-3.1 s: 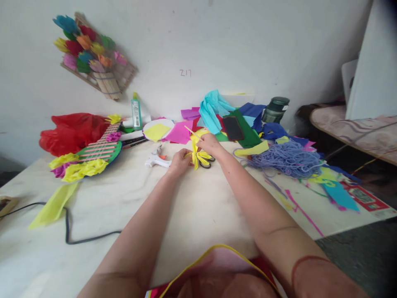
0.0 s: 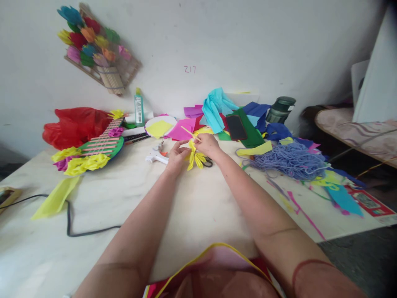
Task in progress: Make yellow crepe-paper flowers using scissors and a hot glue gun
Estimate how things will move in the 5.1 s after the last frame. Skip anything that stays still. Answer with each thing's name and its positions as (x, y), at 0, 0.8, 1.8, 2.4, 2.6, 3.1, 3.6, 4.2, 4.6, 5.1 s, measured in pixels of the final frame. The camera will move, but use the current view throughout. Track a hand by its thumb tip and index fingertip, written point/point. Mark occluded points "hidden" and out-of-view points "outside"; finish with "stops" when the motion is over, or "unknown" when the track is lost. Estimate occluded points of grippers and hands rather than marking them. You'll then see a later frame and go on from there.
yellow crepe-paper flower: (195, 155) (194, 156) (193, 155) (191, 153) (192, 152) (190, 147) (188, 146) (190, 149) (192, 153) (194, 156)
thin wooden stick: (191, 133) (191, 136) (191, 141) (192, 141) (193, 140) (193, 138) (192, 138) (191, 137) (194, 137) (198, 148)
right hand: (196, 143)/(195, 144) (194, 145)/(194, 146) (190, 144)/(192, 147) (192, 143)/(192, 145) (193, 142)/(193, 144) (191, 139)/(192, 142) (192, 141)/(192, 143) (192, 141)/(193, 143) (196, 148)/(191, 146) (197, 152)/(192, 152)

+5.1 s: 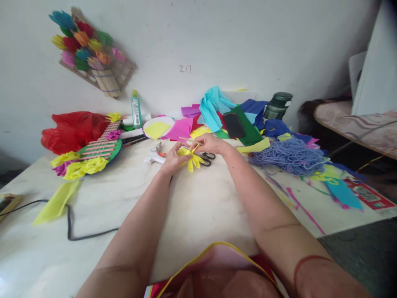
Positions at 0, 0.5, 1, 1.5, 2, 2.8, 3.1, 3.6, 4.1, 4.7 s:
thin wooden stick: (196, 147) (191, 134) (191, 130) (193, 129) (189, 133) (187, 139) (187, 142) (190, 142) stops
left hand: (192, 157)/(188, 148) (193, 155)/(189, 147) (194, 151)/(188, 146) (190, 147)/(188, 146) (191, 148)/(187, 150) (190, 148)/(187, 150) (191, 150)/(189, 149) (191, 150)/(190, 148) (188, 149)/(190, 148) (188, 146)/(190, 147)
right hand: (194, 152)/(190, 152) (194, 147)/(196, 147) (192, 144)/(191, 144) (192, 142)/(193, 142) (190, 145)/(194, 145) (192, 140)/(195, 144) (192, 142)/(189, 145) (191, 144)/(186, 145) stops

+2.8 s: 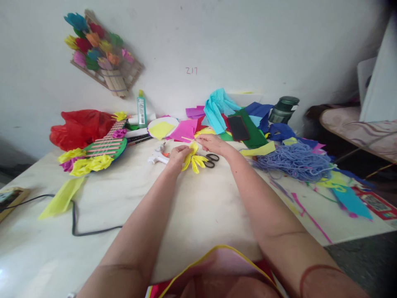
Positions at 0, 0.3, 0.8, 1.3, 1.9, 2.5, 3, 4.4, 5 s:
right hand: (197, 141)/(199, 146) (197, 143)/(193, 146) (196, 145)/(191, 146) (197, 146)/(190, 146) (196, 147)/(190, 147) (195, 145)/(189, 144) (195, 145)/(190, 146) (193, 145)/(190, 148) (194, 145)/(194, 150)

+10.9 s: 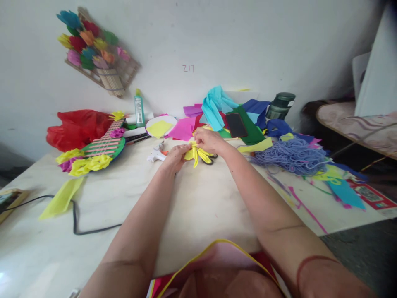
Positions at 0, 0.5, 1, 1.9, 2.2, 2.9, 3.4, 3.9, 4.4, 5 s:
left hand: (195, 145)/(192, 149) (195, 146)/(191, 149) (196, 148)/(193, 149) (194, 147)/(192, 147) (196, 146)/(193, 148) (189, 140)/(191, 143) (196, 148)/(193, 141) (195, 148)/(192, 143) (196, 147)/(192, 141) (198, 146)/(194, 144)

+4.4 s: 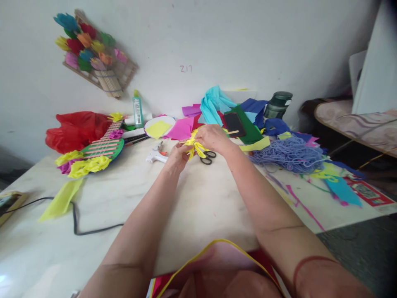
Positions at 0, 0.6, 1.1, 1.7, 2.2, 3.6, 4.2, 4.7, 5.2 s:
yellow crepe-paper flower: (195, 146) (195, 147) (193, 147) (190, 148) (191, 145) (189, 146) (189, 142) (188, 142) (185, 141)
thin wooden stick: (218, 135) (217, 136) (214, 135) (211, 138) (212, 138) (213, 137) (215, 135) (221, 132) (229, 136)
left hand: (194, 147)/(190, 141) (196, 146)/(192, 144) (194, 142)/(189, 144) (191, 144)/(186, 144) (192, 142)/(185, 144) (187, 143)/(184, 139) (184, 134)/(182, 137) (182, 134)/(180, 136) (179, 134)/(176, 137)
right hand: (197, 138)/(195, 140) (196, 139)/(196, 141) (194, 139)/(195, 142) (192, 140)/(192, 143) (192, 138)/(192, 141) (192, 138)/(192, 140) (194, 135)/(191, 134) (199, 133)/(198, 134) (213, 136)/(213, 137)

